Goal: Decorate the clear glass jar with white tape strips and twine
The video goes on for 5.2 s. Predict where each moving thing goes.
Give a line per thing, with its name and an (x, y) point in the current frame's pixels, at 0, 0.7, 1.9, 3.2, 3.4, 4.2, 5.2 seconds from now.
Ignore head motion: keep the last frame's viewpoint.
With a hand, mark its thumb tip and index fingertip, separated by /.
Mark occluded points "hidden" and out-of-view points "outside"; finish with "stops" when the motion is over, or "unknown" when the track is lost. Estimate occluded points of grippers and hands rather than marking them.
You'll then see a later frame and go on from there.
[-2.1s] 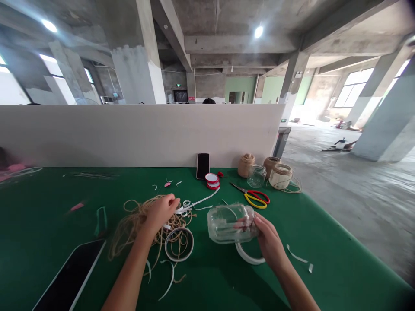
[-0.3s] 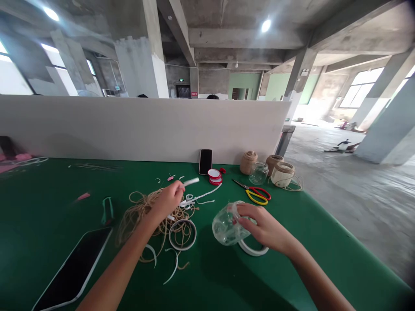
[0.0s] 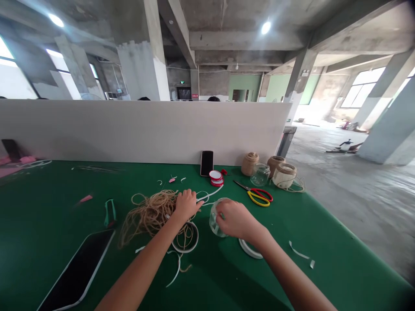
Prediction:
curled white tape backing strip: (203, 198) (201, 172) (262, 212) stops
long white tape backing strip: (213, 193) (213, 193) (204, 196) (256, 225) (257, 227) stops
bunch of white tape backing scraps: (189, 204) (189, 204) hidden hidden (183, 199) (179, 216) (146, 262)
left hand: (202, 200)/(195, 198) (200, 179)/(199, 184) (192, 200)/(191, 207) (187, 207)/(188, 210) (184, 201)/(183, 203) (176, 226)/(177, 229) (143, 253)/(146, 256)
right hand: (220, 215)/(222, 223) (230, 199)/(225, 195) (277, 212)/(266, 189) (283, 211)/(275, 209) (283, 212)/(279, 215) stops

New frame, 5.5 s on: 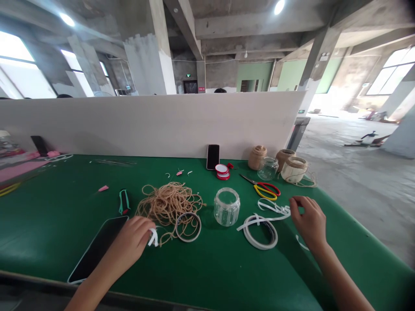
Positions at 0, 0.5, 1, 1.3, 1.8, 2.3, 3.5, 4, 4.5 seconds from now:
loose tangle of jute twine: (169, 204) (169, 204) (169, 204) (169, 204) (167, 203) (173, 210) (156, 216) (168, 196) (164, 193)
bunch of white tape backing scraps: (153, 237) (196, 245) (235, 252) (291, 210) stops
short white tape backing piece: hidden (213, 234) (222, 259) (227, 268) (227, 268) (226, 262) (278, 241) stops
left hand: (151, 231)/(156, 231) (188, 236)/(197, 237) (212, 252)/(221, 244) (187, 235)/(194, 236) (178, 232)/(180, 234) (167, 206)/(168, 207) (160, 131)/(164, 135) unknown
right hand: (291, 201)/(290, 203) (211, 252)/(208, 215) (244, 248)/(234, 251) (302, 215)/(291, 203) (249, 253)/(239, 243) (239, 271)/(230, 273) (143, 232)/(154, 204) (174, 192)/(180, 181) (172, 217)/(167, 199)

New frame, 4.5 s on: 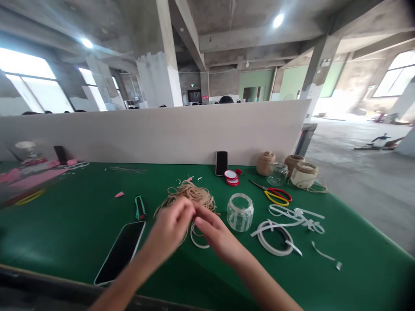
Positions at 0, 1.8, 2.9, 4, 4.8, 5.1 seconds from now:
red and yellow scissors: (274, 194) (287, 201) (228, 254) (234, 259) (240, 267) (241, 266)
loose tangle of jute twine: (187, 197) (211, 200) (203, 200) stops
left hand: (191, 208)/(192, 215) (290, 215)/(283, 200) (215, 269)/(223, 240) (225, 276)/(230, 249) (229, 283)/(235, 261) (231, 280)/(235, 266)
right hand: (197, 218)/(189, 202) (316, 270)/(303, 273) (271, 242)/(263, 250) (272, 249)/(261, 239) (272, 250)/(275, 224) (273, 248)/(279, 223)

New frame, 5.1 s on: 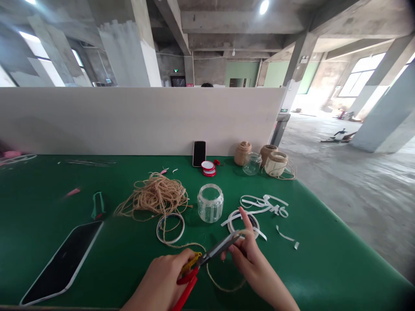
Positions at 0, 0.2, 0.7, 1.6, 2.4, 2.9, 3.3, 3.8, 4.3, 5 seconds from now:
red and yellow scissors: (200, 263) (195, 260) (192, 264) (198, 264) (220, 247) (156, 246) (160, 214) (144, 225) stops
left hand: (189, 278)/(198, 262) (188, 277)/(195, 262) (177, 286)/(189, 268) (187, 285)/(195, 262) (210, 256)/(210, 256) (148, 254)/(148, 248) (158, 225)/(164, 216) (203, 210)/(202, 214) (202, 200)/(202, 203) (202, 199)/(201, 201)
right hand: (234, 240)/(245, 213) (235, 241)/(243, 213) (241, 239)/(246, 211) (238, 238)/(245, 211) (257, 238)/(264, 225) (254, 244)/(247, 241) (225, 240)/(223, 242) (223, 213)/(219, 211) (216, 200)/(209, 198) (213, 200)/(210, 202)

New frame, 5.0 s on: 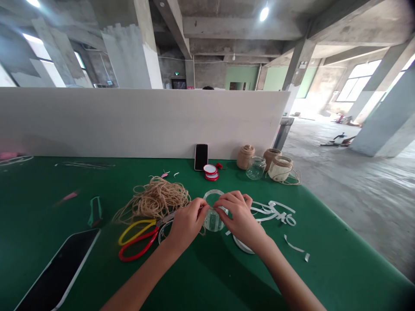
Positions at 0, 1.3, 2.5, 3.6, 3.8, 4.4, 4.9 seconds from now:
left hand: (208, 207)/(206, 209) (210, 208)/(212, 209) (207, 208)/(211, 205) (207, 208)/(209, 207) (207, 208)/(210, 205) (207, 208)/(211, 206) (207, 209)/(210, 201)

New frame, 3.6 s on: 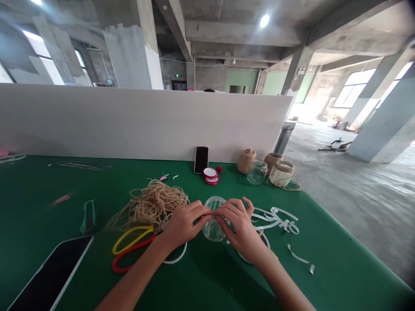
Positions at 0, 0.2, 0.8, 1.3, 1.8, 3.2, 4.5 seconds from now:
right hand: (221, 218)/(215, 219) (222, 216)/(216, 220) (228, 217)/(223, 220) (223, 218)/(217, 222) (228, 217)/(222, 221) (219, 220)/(212, 219) (227, 219)/(219, 222)

